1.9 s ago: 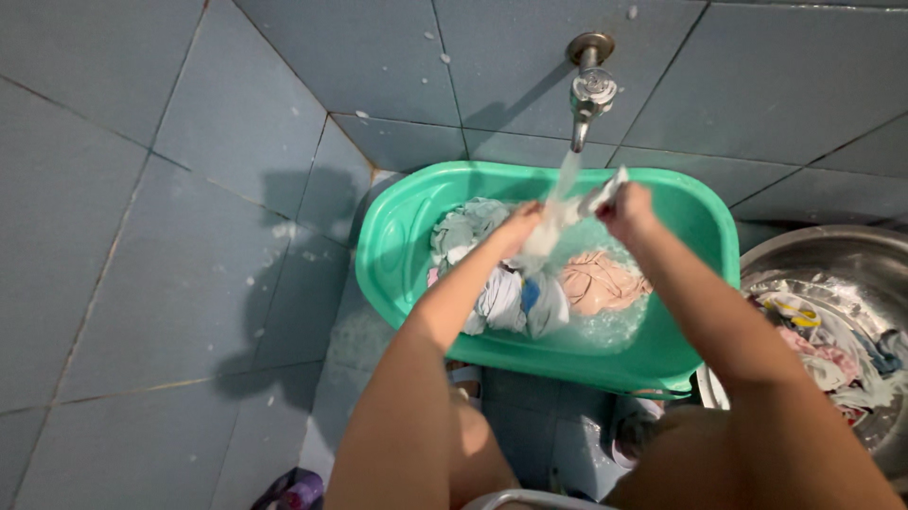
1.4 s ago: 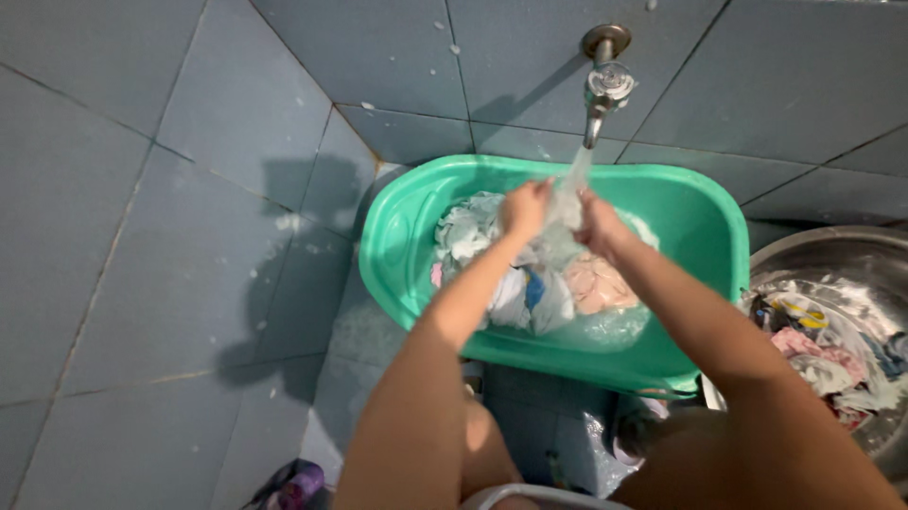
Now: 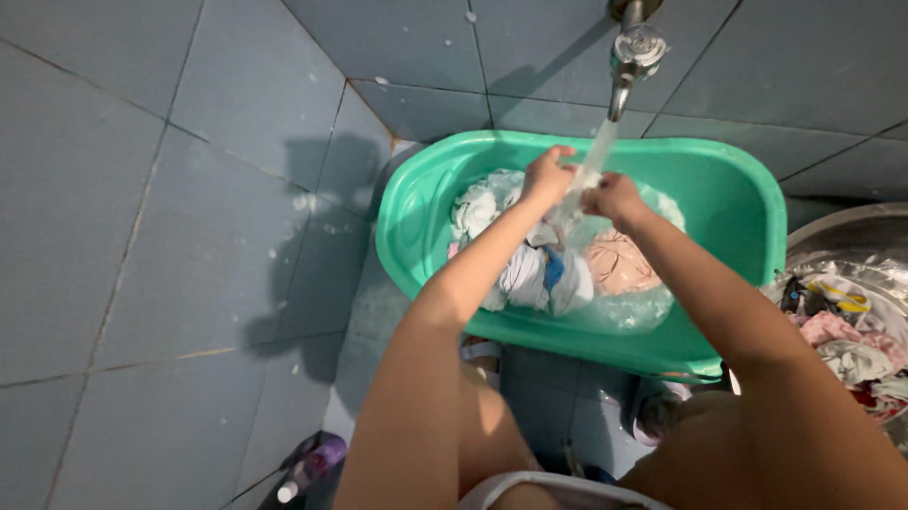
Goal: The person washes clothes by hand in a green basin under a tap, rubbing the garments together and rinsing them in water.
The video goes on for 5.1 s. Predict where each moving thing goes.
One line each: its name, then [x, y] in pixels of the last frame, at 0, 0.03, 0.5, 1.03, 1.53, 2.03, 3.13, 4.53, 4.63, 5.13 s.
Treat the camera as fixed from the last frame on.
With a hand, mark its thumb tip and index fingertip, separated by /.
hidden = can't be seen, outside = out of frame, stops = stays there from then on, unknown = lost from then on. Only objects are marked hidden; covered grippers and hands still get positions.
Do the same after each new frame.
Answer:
small white cloth: [575, 201] [572, 204] [586, 218] [580, 226] [648, 271] hidden hidden hidden hidden hidden
small grey-white cloth: hidden hidden hidden hidden hidden [435, 243] [566, 190] [565, 211] [569, 199] [578, 208]
left hand: [583, 171]/[573, 157] [581, 169]/[571, 156] [599, 189]/[583, 179] [603, 185]/[595, 205] [522, 219]/[516, 218] [459, 245]/[454, 248] [565, 176]/[572, 167] [579, 168]/[572, 162] [572, 161]/[562, 161] [593, 179]/[577, 160]
right hand: [580, 200]/[581, 192] [578, 199]/[581, 190] [575, 218]/[568, 207] [557, 233]/[562, 217] [670, 288]/[673, 268] [641, 228]/[628, 224] [575, 200]/[581, 191] [571, 206]/[573, 188] [571, 197]/[574, 175] [569, 217]/[562, 201]

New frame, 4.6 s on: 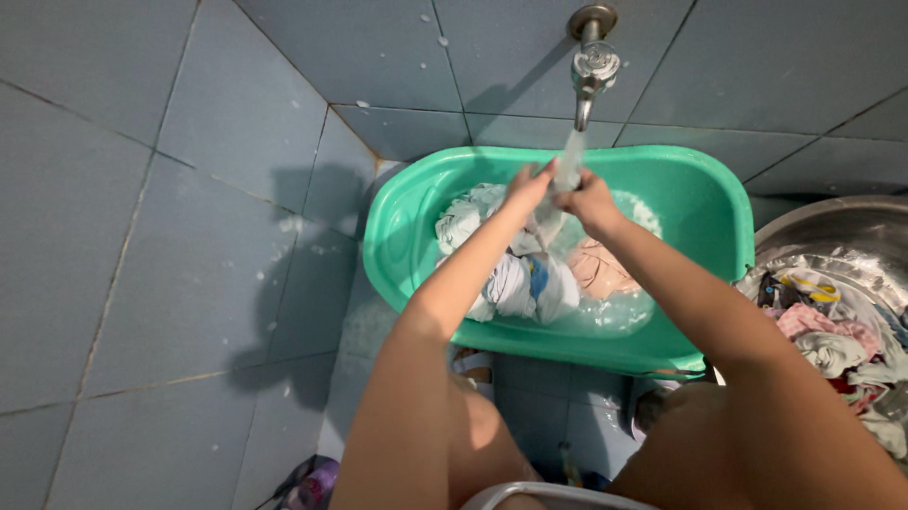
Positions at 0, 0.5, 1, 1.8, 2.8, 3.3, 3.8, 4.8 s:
small grey-white cloth: [553, 203] [562, 211] [561, 226] hidden hidden hidden hidden hidden
white shirt with blue collar: [511, 285] [511, 285] [511, 285] [505, 272] [585, 163] [557, 209] [558, 224] [539, 199]
left hand: [553, 165]/[545, 166] [575, 182]/[559, 164] [573, 178]/[570, 192] [517, 232]/[523, 221] [551, 213]/[552, 213] [555, 174]/[555, 163] [555, 209]/[552, 202] [530, 143]/[529, 128]
right hand: [554, 201]/[556, 178] [554, 220]/[546, 204] [548, 239]/[550, 217] [674, 270]/[679, 244] [648, 101]/[615, 106] [571, 227]/[572, 210] [586, 185]/[588, 174] [536, 229]/[534, 220]

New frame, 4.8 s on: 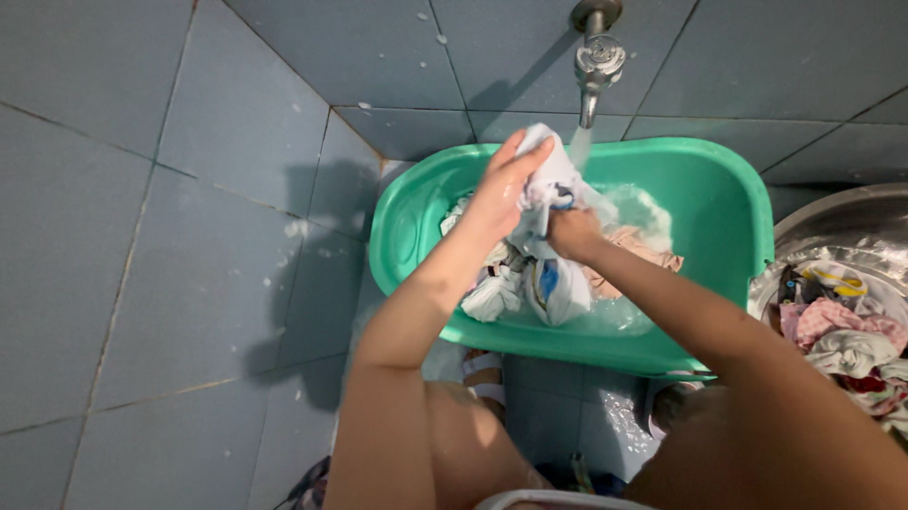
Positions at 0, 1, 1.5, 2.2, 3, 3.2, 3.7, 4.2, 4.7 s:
white shirt with blue collar: [550, 195] [541, 191] [551, 191] [530, 177] [500, 181] [499, 174] [568, 166] [616, 157] [549, 179]
left hand: [542, 143]/[541, 129] [530, 200]/[538, 184] [549, 160]/[552, 153] [506, 144]/[512, 143] [425, 142]/[427, 113] [430, 141]/[429, 108] [485, 166]/[495, 150] [548, 159]/[546, 151] [493, 132]/[491, 102]
right hand: [550, 230]/[548, 222] [560, 174]/[557, 158] [573, 177]/[567, 167] [561, 182]/[557, 179] [564, 167]/[550, 148] [556, 159]/[546, 147] [637, 117]/[623, 98] [689, 103]/[676, 75] [609, 154]/[596, 136]

